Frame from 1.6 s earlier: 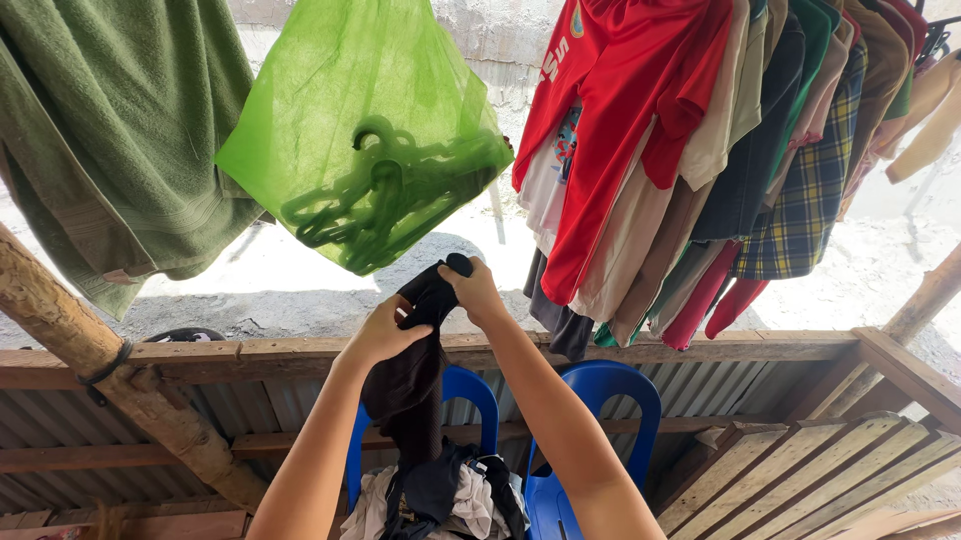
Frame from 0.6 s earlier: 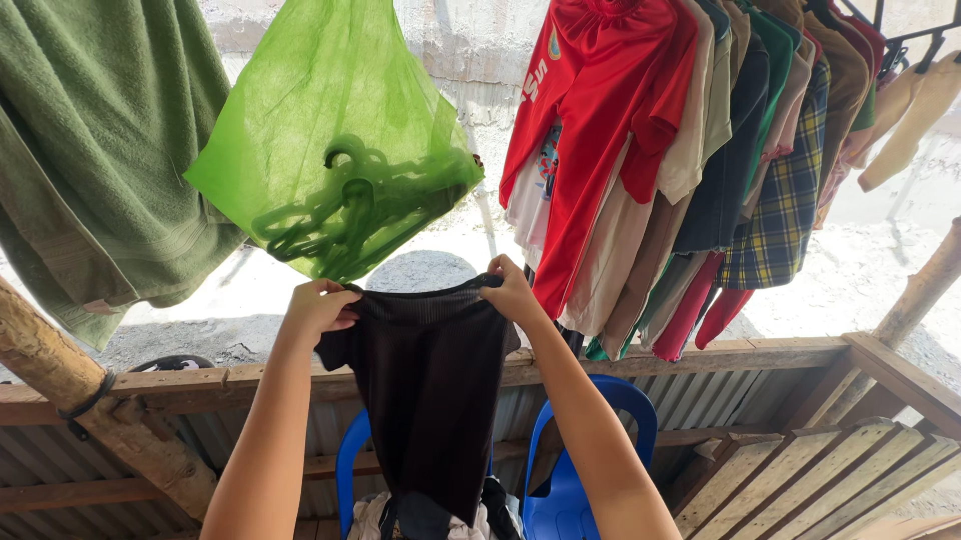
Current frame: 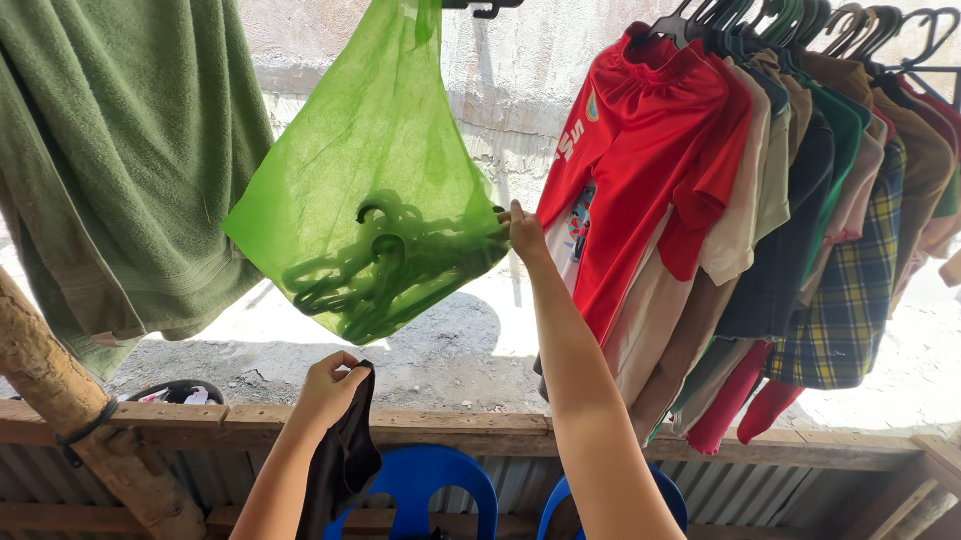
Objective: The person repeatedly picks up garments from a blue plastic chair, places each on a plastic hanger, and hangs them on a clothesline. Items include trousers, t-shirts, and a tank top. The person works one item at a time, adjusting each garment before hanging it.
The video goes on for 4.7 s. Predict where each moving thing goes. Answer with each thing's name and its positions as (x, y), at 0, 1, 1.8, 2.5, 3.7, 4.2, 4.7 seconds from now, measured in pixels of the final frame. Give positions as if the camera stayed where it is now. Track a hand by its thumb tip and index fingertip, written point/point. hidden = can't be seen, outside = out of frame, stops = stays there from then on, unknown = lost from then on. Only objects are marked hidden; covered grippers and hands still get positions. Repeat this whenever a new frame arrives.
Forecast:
black ribbed t-shirt: (339, 457) (369, 426) (385, 437) (334, 441) (426, 399) (483, 406) (620, 344)
green plastic hanger: (428, 255) (552, 165) (435, 347) (387, 328) (431, 301) (498, 285) (663, 189)
left hand: (367, 369)/(361, 375) (368, 323)/(359, 326) (395, 343)/(368, 326) (340, 354)/(304, 380) (344, 321)/(324, 329) (402, 299)/(384, 295) (507, 249)/(499, 213)
right hand: (508, 201)/(506, 208) (628, 233)/(623, 251) (519, 372)/(522, 381) (394, 416)/(402, 413) (503, 322)/(507, 307) (632, 345)/(623, 334) (809, 265)/(805, 255)

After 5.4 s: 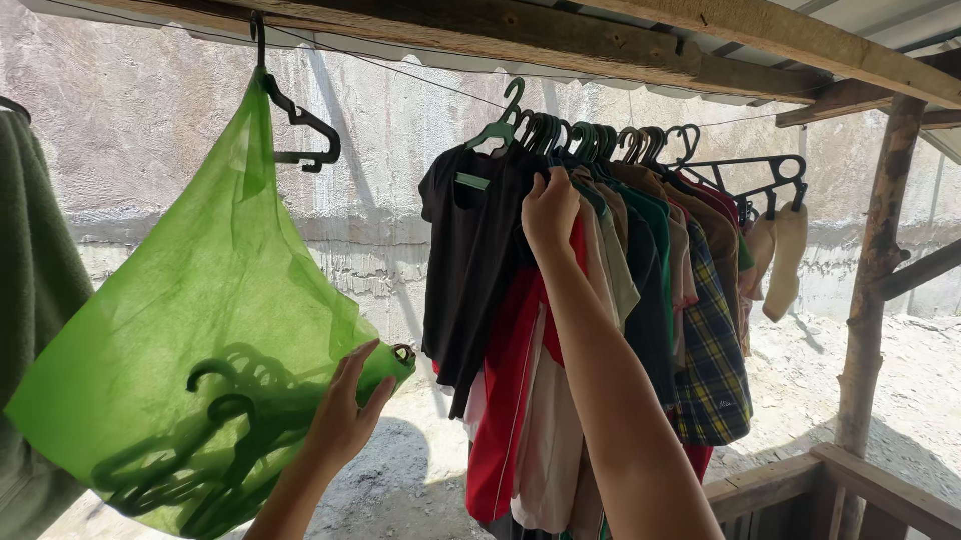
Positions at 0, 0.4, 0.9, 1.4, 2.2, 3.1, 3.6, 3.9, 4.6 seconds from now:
black ribbed t-shirt: (473, 262) (470, 277) (433, 300) stops
green plastic hanger: (493, 144) (479, 163) (380, 210) stops
left hand: (390, 382)/(374, 343) (334, 420)/(314, 379) (278, 536)/(262, 486) outside outside outside outside outside outside
right hand: (539, 177)/(547, 178) (518, 189)/(537, 173) (475, 428)/(474, 408) outside outside outside outside outside (413, 528)/(406, 527)

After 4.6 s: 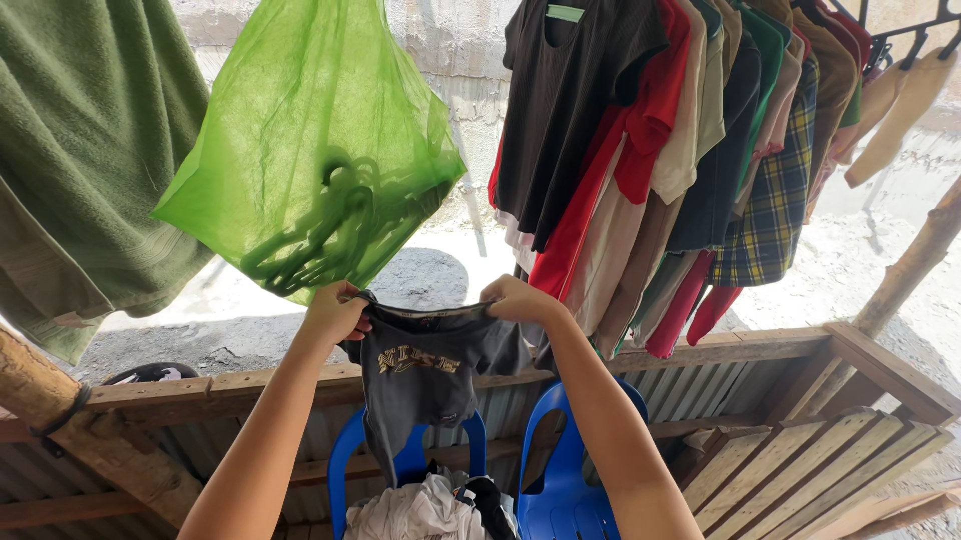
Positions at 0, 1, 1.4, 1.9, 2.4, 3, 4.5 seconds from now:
dark gray Nike t-shirt: (420, 375) (334, 402) (349, 416) (376, 444) (392, 396) (399, 395) (408, 403)
green plastic hanger: hidden (375, 226) (350, 231) (403, 183) (396, 195) (485, 62) (445, 287)
green plastic bag of hangers: (315, 150) (337, 142) (346, 139) (403, 141) (385, 156) (373, 170) (373, 170)
left hand: (365, 300)/(364, 301) (329, 321)/(319, 320) (335, 330)/(327, 325) (354, 337)/(353, 338) (380, 295)/(378, 297) (391, 273)/(384, 276) (400, 298)/(381, 275)
right hand: (489, 312)/(482, 312) (441, 167)/(440, 169) (424, 211)/(420, 208) (419, 174)/(429, 172) (462, 188)/(461, 186) (518, 183)/(521, 169) (545, 292)/(527, 300)

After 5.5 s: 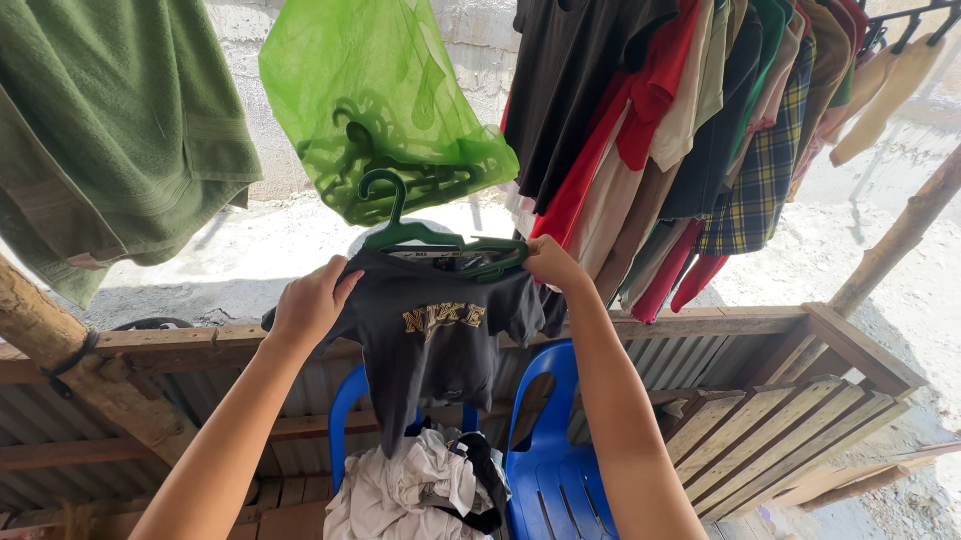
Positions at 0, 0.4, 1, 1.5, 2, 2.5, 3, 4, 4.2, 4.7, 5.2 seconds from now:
dark gray Nike t-shirt: (432, 337) (445, 323) (433, 341) (426, 336) (441, 341) (451, 336) (486, 337) (567, 118) (550, 103) (552, 125) (552, 125)
green plastic hanger: (413, 247) (428, 237) (428, 249) (433, 239) (457, 232) (484, 240) (505, 212) outside outside outside hidden
left hand: (362, 275)/(343, 268) (377, 270)/(358, 268) (380, 277)/(366, 270) (311, 301)/(296, 292) (289, 272)/(284, 286) (383, 242)/(377, 239) (396, 226)/(399, 227) (474, 144)/(467, 117) (491, 97)/(478, 60) (485, 118)/(474, 68) (395, 306)/(399, 264)
right hand: (516, 261)/(510, 260) (545, 260)/(528, 245) (502, 257)/(493, 228) (507, 264)/(508, 259) (532, 266)/(531, 264) (543, 262)/(541, 270) (599, 249)/(596, 249) outside outside (609, 30)/outside (452, 312)/(459, 266)

